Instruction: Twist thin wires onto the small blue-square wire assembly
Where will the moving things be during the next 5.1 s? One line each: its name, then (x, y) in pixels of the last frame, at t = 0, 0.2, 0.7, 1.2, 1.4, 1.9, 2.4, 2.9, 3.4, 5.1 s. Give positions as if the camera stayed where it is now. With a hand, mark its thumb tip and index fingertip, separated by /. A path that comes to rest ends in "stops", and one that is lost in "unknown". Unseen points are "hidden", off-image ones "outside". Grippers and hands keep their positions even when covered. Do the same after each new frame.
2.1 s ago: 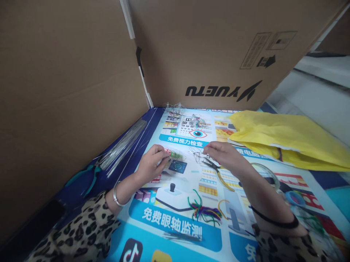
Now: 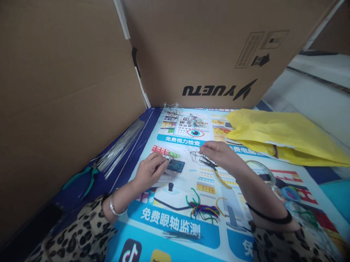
small wire assembly with blue square: (195, 155) (195, 155) (195, 155) (195, 153) (195, 152) (199, 150) (197, 146) (200, 147) (200, 148) (204, 151)
thin silver wire: hidden hidden (170, 159) (174, 151) (177, 147) (189, 146) (196, 142) (199, 143) (198, 146) (202, 148)
left hand: (165, 163)/(167, 165) (165, 163)/(168, 165) (167, 162)/(170, 163) (171, 151)/(172, 154) (175, 146)/(172, 148) (188, 144)/(179, 141) (200, 139)/(192, 140) (201, 142)/(200, 145) (201, 149)/(201, 148) (199, 144)/(199, 149)
right hand: (200, 148)/(202, 156) (200, 148)/(202, 156) (200, 149)/(202, 156) (201, 144)/(200, 150) (200, 143)/(199, 149) (205, 143)/(203, 150) (200, 146)/(196, 151) (204, 145)/(198, 146) (203, 152)/(196, 145) (216, 145)/(210, 149)

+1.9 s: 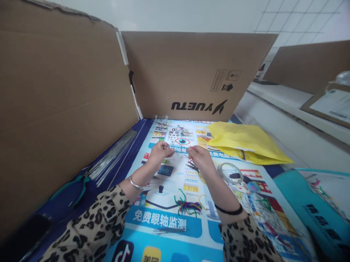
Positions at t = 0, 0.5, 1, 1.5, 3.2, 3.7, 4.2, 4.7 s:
thin silver wire: (176, 151) (182, 148) (184, 149) (184, 151) stops
left hand: (175, 149)/(168, 148) (185, 145)/(179, 146) (186, 148)/(185, 150) (186, 154)/(187, 153) (184, 150)/(185, 154) (182, 149)/(182, 148) (184, 151)/(184, 148) (186, 155)/(185, 151)
right hand: (188, 148)/(188, 154) (185, 151)/(182, 155) (188, 150)/(184, 151) (188, 156)/(182, 151) (197, 150)/(193, 154) (202, 150)/(199, 154) (194, 152)/(190, 153) (189, 156)/(185, 154)

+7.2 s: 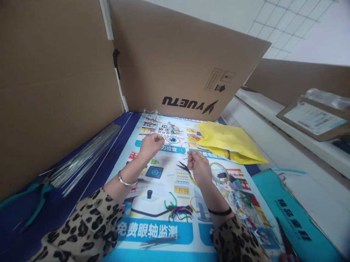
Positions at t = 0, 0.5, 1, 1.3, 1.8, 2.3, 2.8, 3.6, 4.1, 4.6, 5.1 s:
small wire assembly with blue square: (185, 154) (184, 154) (179, 155) (177, 152) (180, 154) (176, 154) (175, 155) (176, 151) (181, 147) (175, 151) (175, 154)
thin silver wire: (172, 144) (174, 147) (175, 150) (176, 149) (179, 152) (170, 144) (174, 148) (172, 149) (174, 145) hidden hidden
left hand: (164, 142)/(164, 143) (168, 145)/(168, 145) (173, 146)/(172, 147) (176, 148)/(174, 149) (179, 150)/(175, 150) (167, 135)/(164, 136) (174, 142)/(172, 142) (169, 147)/(166, 147) (168, 145)/(166, 144) (174, 152)/(173, 151) (175, 157)/(176, 156)
right hand: (193, 152)/(189, 153) (190, 152)/(186, 153) (183, 155)/(182, 158) (180, 153)/(182, 159) (182, 153)/(184, 158) (181, 154)/(179, 158) (177, 157)/(174, 155) (181, 151)/(177, 151) (191, 148)/(185, 148) (177, 155)/(175, 149) (177, 158)/(175, 151)

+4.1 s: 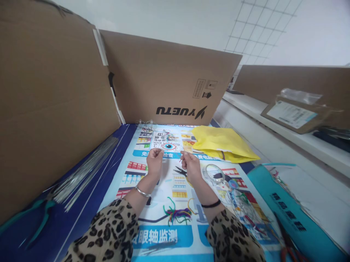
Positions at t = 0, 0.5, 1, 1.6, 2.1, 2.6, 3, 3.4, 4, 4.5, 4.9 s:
small wire assembly with blue square: (175, 153) (170, 157) (171, 160) (171, 160) (169, 161) stops
left hand: (163, 151)/(161, 151) (169, 158)/(168, 157) (171, 162)/(172, 162) (171, 165)/(172, 162) (168, 164)/(169, 166) (170, 168)/(172, 165) (166, 166)/(167, 168) (164, 163)/(164, 164) (164, 162)/(161, 160) stops
right hand: (184, 152)/(180, 153) (173, 160)/(170, 155) (173, 164)/(171, 157) (173, 165)/(170, 157) (172, 171)/(169, 157) (172, 172)/(170, 157) (171, 175)/(167, 161) (183, 183)/(171, 175) (187, 178)/(184, 177) (185, 175)/(182, 176) (183, 173)/(180, 175)

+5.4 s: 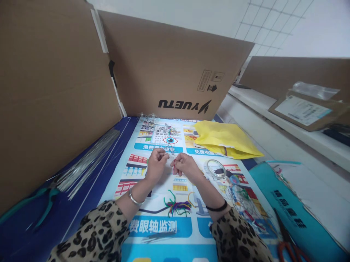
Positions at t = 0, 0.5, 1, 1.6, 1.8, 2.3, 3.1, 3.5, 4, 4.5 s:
left hand: (168, 155)/(165, 152) (169, 156)/(167, 153) (169, 156)/(168, 155) (168, 159)/(171, 154) (168, 159)/(171, 153) (168, 161)/(171, 154) (166, 161)/(169, 158) (168, 159)/(171, 155) stops
right hand: (175, 163)/(174, 164) (177, 155)/(175, 154) (174, 157)/(170, 155) (173, 157)/(170, 154) (173, 157)/(170, 155) (175, 158)/(171, 157) stops

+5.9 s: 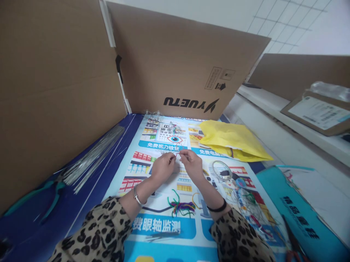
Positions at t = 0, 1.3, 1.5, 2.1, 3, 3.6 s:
left hand: (173, 158)/(175, 160) (176, 142)/(175, 148) (179, 147)/(177, 149) (174, 152)/(172, 156) (172, 149)/(171, 150) (169, 151)/(172, 152)
right hand: (182, 155)/(179, 153) (181, 147)/(178, 143) (181, 148)/(177, 145) (179, 151)/(175, 148) (178, 151)/(176, 153) (178, 151)/(176, 153)

